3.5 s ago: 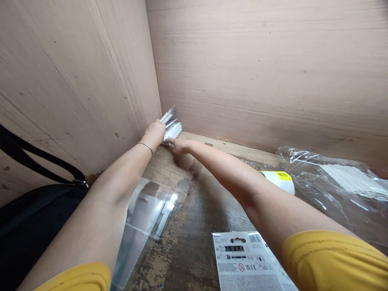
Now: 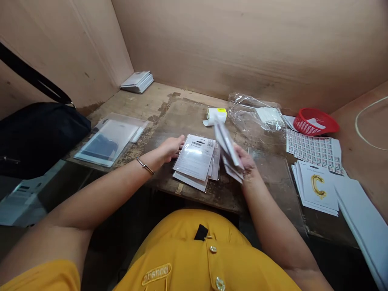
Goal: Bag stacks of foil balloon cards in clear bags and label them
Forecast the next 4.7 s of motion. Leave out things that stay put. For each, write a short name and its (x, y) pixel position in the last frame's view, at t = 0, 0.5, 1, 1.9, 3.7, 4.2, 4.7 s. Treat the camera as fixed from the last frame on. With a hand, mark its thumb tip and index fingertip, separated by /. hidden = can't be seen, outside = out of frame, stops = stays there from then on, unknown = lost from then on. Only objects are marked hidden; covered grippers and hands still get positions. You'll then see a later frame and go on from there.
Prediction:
stack of gold C foil balloon cards: (229, 151) (226, 155) (234, 152) (252, 146) (264, 157) (210, 143) (202, 150)
small pile of white foil balloon cards: (196, 160) (197, 161) (219, 142) (198, 151) (181, 148) (199, 121) (195, 136)
left hand: (187, 134)/(188, 145) (200, 152)/(195, 149) (204, 159)/(208, 146) (186, 150)/(194, 146) (172, 159)/(187, 145) (191, 146)/(193, 139) (191, 158)/(195, 147)

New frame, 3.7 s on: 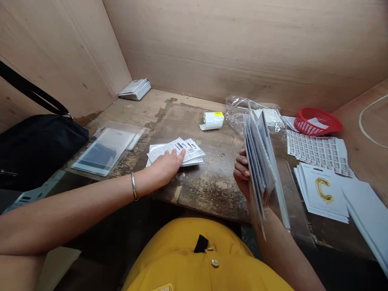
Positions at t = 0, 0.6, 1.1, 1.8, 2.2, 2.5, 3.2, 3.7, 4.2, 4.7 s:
stack of gold C foil balloon cards: (262, 162) (204, 149) (197, 156) (202, 167) (205, 159) (203, 163) (195, 144) (203, 168) (208, 169) (213, 182)
small pile of white foil balloon cards: (178, 154) (192, 124) (188, 139) hidden hidden hidden hidden hidden hidden hidden
left hand: (168, 165)/(183, 150) (183, 152)/(187, 145) (184, 165)/(190, 153) (199, 182)/(184, 147) (199, 174)/(193, 155) (201, 175)/(196, 159) (219, 164)/(202, 148) (194, 171)/(199, 162) (200, 177)/(194, 159) (212, 173)/(213, 170)
right hand: (249, 158)/(243, 155) (221, 142)/(226, 132) (208, 151)/(212, 139) (201, 179)/(207, 154) (200, 175)/(202, 165) (200, 179)/(203, 168) (205, 160)/(203, 155) (211, 174)/(210, 155) (203, 177)/(201, 171) (229, 175)/(228, 167)

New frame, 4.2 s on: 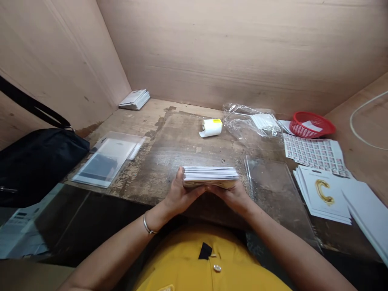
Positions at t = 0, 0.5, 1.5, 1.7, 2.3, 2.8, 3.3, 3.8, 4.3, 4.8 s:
stack of gold C foil balloon cards: (210, 176) (216, 189) outside outside (219, 195) (201, 184) (200, 185) (200, 185) (199, 185) (195, 183)
clear plastic bag: (276, 196) (276, 196) (300, 206) (259, 184) (180, 149) (178, 147) (178, 149) (177, 148) (174, 147) (176, 139)
left hand: (203, 185)/(196, 166) (215, 180)/(215, 176) (287, 192)/(287, 193) (234, 183)/(237, 182) (184, 168)/(184, 164) (178, 161)/(179, 162) (179, 162)/(180, 161) (179, 158)/(178, 160) (179, 158)/(187, 155) (180, 160)/(192, 156)
right hand: (206, 185)/(204, 178) (232, 182)/(229, 173) outside outside (226, 183)/(222, 178) (201, 175)/(202, 172) (201, 176)/(201, 172) (202, 176)/(201, 173) (201, 177)/(199, 172) (198, 173)/(192, 157)

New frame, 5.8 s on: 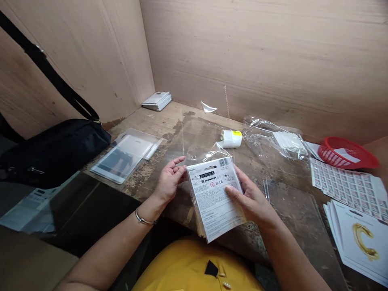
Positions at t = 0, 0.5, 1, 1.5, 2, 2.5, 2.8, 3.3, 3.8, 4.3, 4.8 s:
stack of gold C foil balloon cards: (215, 198) (214, 199) (211, 201) (208, 190) (221, 180) (220, 185) (223, 174) (208, 178) (205, 177) (204, 167) (203, 164)
clear plastic bag: (205, 133) (201, 146) (199, 150) (195, 120) (231, 140) (222, 174) (224, 167) (209, 176) (204, 177) (203, 174) (202, 169)
left hand: (190, 166)/(185, 158) (183, 171)/(184, 167) (181, 176)/(183, 174) (196, 173)/(194, 160) (216, 188)/(216, 173) (215, 199)/(217, 182) (216, 191)/(215, 178) (196, 193)/(184, 177) (216, 244)/(217, 216) (219, 243)/(218, 215) (220, 238)/(213, 205)
right hand: (228, 186)/(228, 163) (223, 186)/(218, 169) (220, 188)/(214, 174) (222, 191)/(227, 169) (236, 191)/(234, 169) (222, 203)/(219, 195) (232, 199)/(228, 190) (218, 203)/(226, 193) (209, 197)/(209, 196) (204, 184)/(202, 176) (203, 180)/(202, 180)

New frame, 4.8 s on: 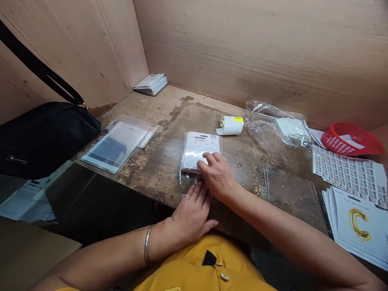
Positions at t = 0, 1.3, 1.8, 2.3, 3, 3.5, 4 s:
stack of gold C foil balloon cards: (202, 152) (200, 151) (204, 152) (201, 153) (205, 154) (209, 159) (209, 159)
clear plastic bag: (201, 158) (200, 161) (203, 162) (200, 161) (206, 165) (209, 165) (209, 166)
right hand: (201, 169)/(200, 169) (213, 150)/(215, 141) (213, 174)/(213, 154) (205, 170)/(208, 166) (233, 180)/(223, 171) (227, 193)/(219, 183) (224, 195)/(217, 192)

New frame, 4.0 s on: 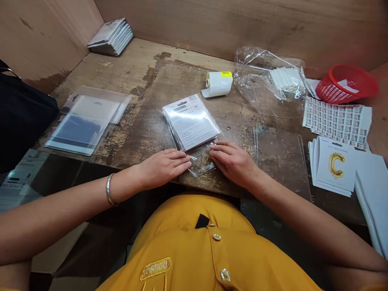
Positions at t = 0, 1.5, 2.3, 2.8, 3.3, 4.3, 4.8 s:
stack of gold C foil balloon cards: (191, 122) (191, 122) (191, 122) (191, 122) (191, 122) (195, 133) (196, 136)
clear plastic bag: (193, 132) (193, 133) (192, 133) (197, 138) (200, 139) (194, 139) (196, 136)
left hand: (181, 166)/(191, 164) (174, 173)/(188, 168) (177, 173)/(187, 167) (183, 165)/(183, 167) (181, 165)/(184, 169) (178, 164)/(184, 162) (178, 150)/(177, 153)
right hand: (211, 158)/(205, 157) (191, 180)/(186, 178) (187, 175)/(188, 181) (284, 233)/(289, 244) (269, 222)/(270, 227) (210, 166)/(204, 157) (214, 149)/(210, 153)

